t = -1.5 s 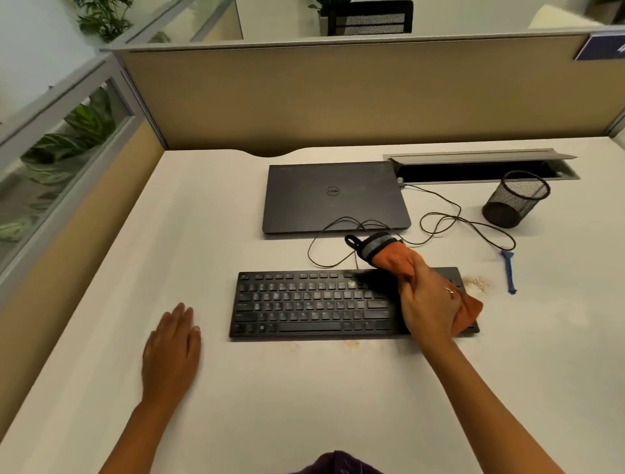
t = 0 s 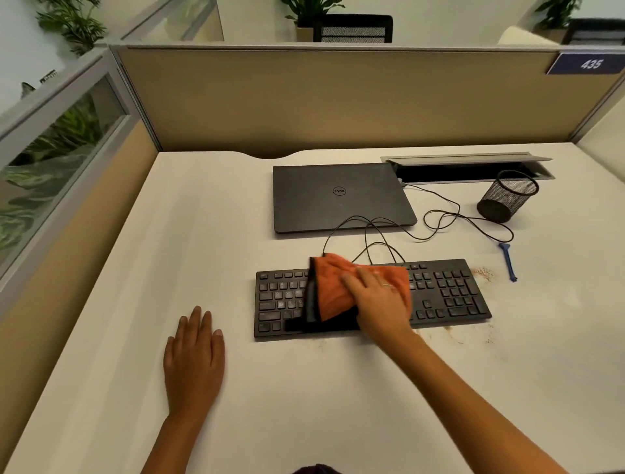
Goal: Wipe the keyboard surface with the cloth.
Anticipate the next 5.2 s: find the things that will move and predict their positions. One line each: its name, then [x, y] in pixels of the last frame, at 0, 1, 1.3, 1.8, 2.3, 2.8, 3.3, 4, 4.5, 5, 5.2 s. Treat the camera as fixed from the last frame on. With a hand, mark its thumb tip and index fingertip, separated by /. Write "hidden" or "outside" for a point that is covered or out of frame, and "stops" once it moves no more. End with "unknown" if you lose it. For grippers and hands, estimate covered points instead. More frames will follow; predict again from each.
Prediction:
orange cloth with black trim: [356, 290] [301, 325] [309, 282] [342, 295] [279, 305] [367, 280] [305, 315] [388, 299] [442, 284] [541, 289] [585, 317]
left hand: [217, 333]/[206, 319] [215, 335]/[207, 322] [214, 335]/[207, 323] [214, 336]/[207, 322] [213, 340]/[207, 324] [214, 335]/[207, 322] [213, 337]/[205, 323] [212, 334]/[203, 319] [213, 334]/[203, 319] [296, 295]/[277, 269] [371, 307]/[345, 256]
right hand: [365, 303]/[345, 272] [313, 345]/[281, 330] [299, 292]/[279, 264] [344, 310]/[320, 279] [277, 326]/[249, 301] [351, 281]/[347, 251] [311, 338]/[279, 320] [385, 312]/[357, 287] [433, 293]/[412, 268] [560, 290]/[544, 258] [572, 314]/[550, 286]

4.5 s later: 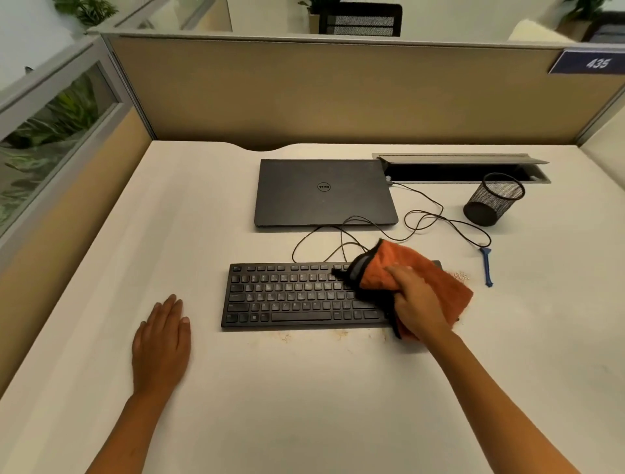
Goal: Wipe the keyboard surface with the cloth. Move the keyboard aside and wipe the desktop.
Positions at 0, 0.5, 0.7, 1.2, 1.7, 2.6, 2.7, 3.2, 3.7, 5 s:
orange cloth with black trim: [410, 285] [503, 297] [548, 327] [547, 330] [548, 328] [554, 324] [554, 323] [558, 326] [545, 314] [268, 329]
black keyboard: [338, 295] [343, 296] [339, 293] [339, 295] [341, 292] [344, 212] stops
left hand: [182, 321]/[177, 306] [262, 289]/[249, 262] [333, 304]/[317, 253] [332, 326]/[349, 259] [333, 321]/[356, 258] [337, 239]/[341, 198] [337, 239]/[341, 199] [337, 238]/[344, 199] [331, 226]/[330, 200] [136, 330]/[146, 312]
right hand: [400, 294]/[383, 268] [521, 299]/[509, 265] [535, 323]/[518, 294] [510, 318]/[518, 305] [509, 315]/[521, 312] [534, 304]/[532, 306] [536, 304]/[534, 303] [541, 304]/[534, 302] [553, 307]/[558, 296] [257, 355]/[254, 317]

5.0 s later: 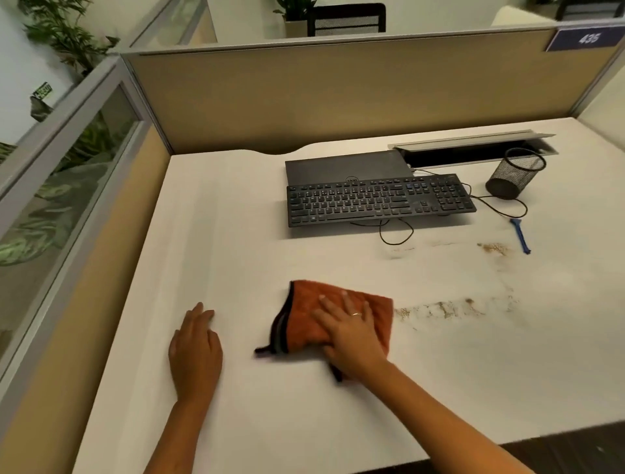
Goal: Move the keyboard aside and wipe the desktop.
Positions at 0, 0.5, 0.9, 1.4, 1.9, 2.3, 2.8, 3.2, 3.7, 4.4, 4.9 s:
orange cloth with black trim: [334, 319] [370, 302] [315, 302] [404, 254] [383, 293] [377, 337] [465, 282] [417, 287] [476, 243] [534, 283] [443, 318]
left hand: [203, 337]/[209, 319] [244, 330]/[252, 312] [278, 340]/[264, 311] [269, 329]/[267, 311] [269, 326]/[265, 305] [270, 330]/[269, 308] [350, 322]/[346, 310] [367, 311]/[362, 298] stops
right hand: [329, 345]/[318, 309] [384, 316]/[361, 286] [320, 317]/[301, 292] [402, 263]/[387, 241] [391, 299]/[372, 276] [377, 367]/[359, 342] [464, 301]/[442, 269] [426, 302]/[402, 278] [469, 248]/[457, 227] [548, 277]/[528, 272] [457, 337]/[423, 326]

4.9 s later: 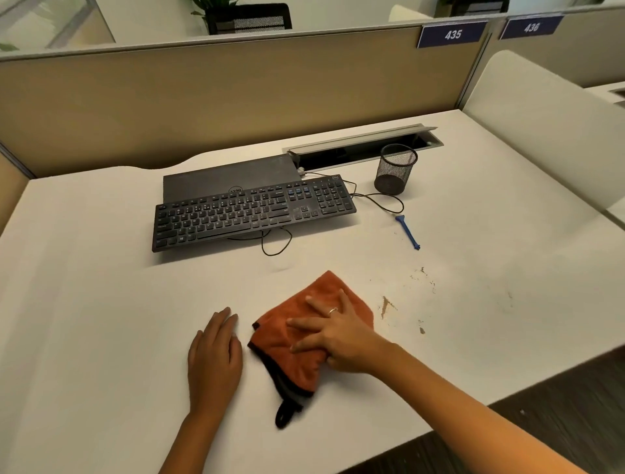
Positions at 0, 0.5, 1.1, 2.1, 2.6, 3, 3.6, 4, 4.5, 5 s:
orange cloth with black trim: [311, 332] [377, 271] [373, 250] [309, 324] [420, 309] [502, 359] [409, 319] [476, 360] [500, 328] [511, 307]
left hand: [229, 339]/[233, 322] [230, 339]/[234, 321] [229, 337]/[233, 321] [223, 345]/[232, 320] [220, 344]/[230, 320] [220, 345]/[230, 322] [226, 342]/[234, 321] [230, 384]/[231, 354] [236, 427]/[231, 387] [239, 421]/[231, 388]
right hand: [325, 351]/[289, 344] [402, 275]/[371, 252] [379, 258]/[361, 240] [320, 336]/[296, 314] [445, 320]/[404, 301] [530, 400]/[487, 351] [441, 334]/[407, 309] [499, 394]/[461, 353] [534, 338]/[501, 304] [521, 330]/[497, 303]

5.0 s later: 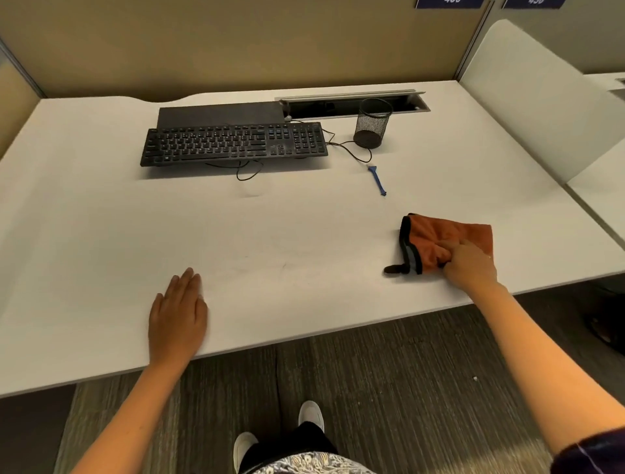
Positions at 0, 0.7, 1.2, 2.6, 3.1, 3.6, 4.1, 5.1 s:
orange cloth with black trim: [445, 245] [413, 317] [482, 236] [237, 340] [428, 230] [289, 278] [310, 269] [431, 230]
left hand: [194, 300]/[192, 278] [195, 300]/[192, 280] [195, 300]/[191, 280] [181, 307]/[190, 285] [177, 310]/[191, 290] [171, 310]/[176, 287] [171, 308]/[176, 287] [160, 265]/[170, 254]
right hand: [448, 264]/[436, 243] [426, 299]/[418, 301] [480, 239]/[483, 226] [243, 336]/[212, 311] [419, 240]/[415, 216] [287, 304]/[263, 273] [311, 256]/[301, 250] [358, 209]/[368, 188]

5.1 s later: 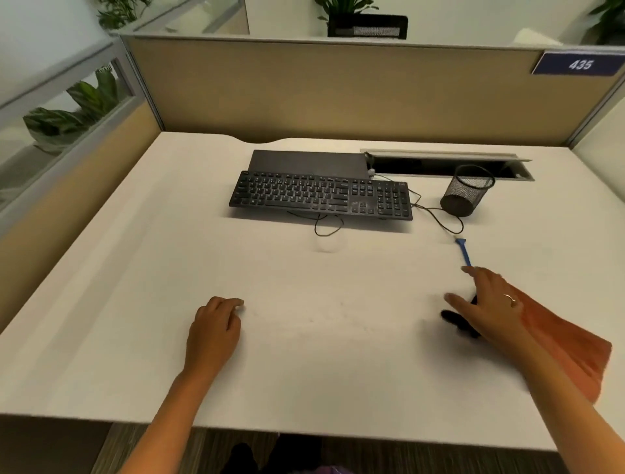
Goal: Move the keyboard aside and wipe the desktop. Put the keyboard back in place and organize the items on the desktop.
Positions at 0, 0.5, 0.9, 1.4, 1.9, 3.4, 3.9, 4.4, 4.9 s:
black keyboard: [321, 195] [321, 191] [321, 194] [317, 226] [312, 269] [310, 259] [312, 265] stops
black keyboard cable: [418, 205] [418, 205] [418, 205] [418, 205] [418, 205] [401, 219] [414, 178] [393, 190] [366, 206]
left hand: [228, 311]/[238, 300] [230, 197]/[221, 195] [237, 187]/[243, 190] [218, 224]/[230, 227] [204, 265]/[209, 264] [279, 287]/[296, 225] [281, 287]/[295, 238] [284, 288]/[295, 242] [288, 287]/[296, 240]
right hand: [443, 292]/[457, 268] [397, 196]/[408, 199] [396, 187]/[390, 193] [399, 210]/[407, 223] [397, 254]/[399, 260] [380, 235]/[394, 238] [399, 171]/[398, 174] [385, 180]/[383, 191] [337, 207]/[344, 218]

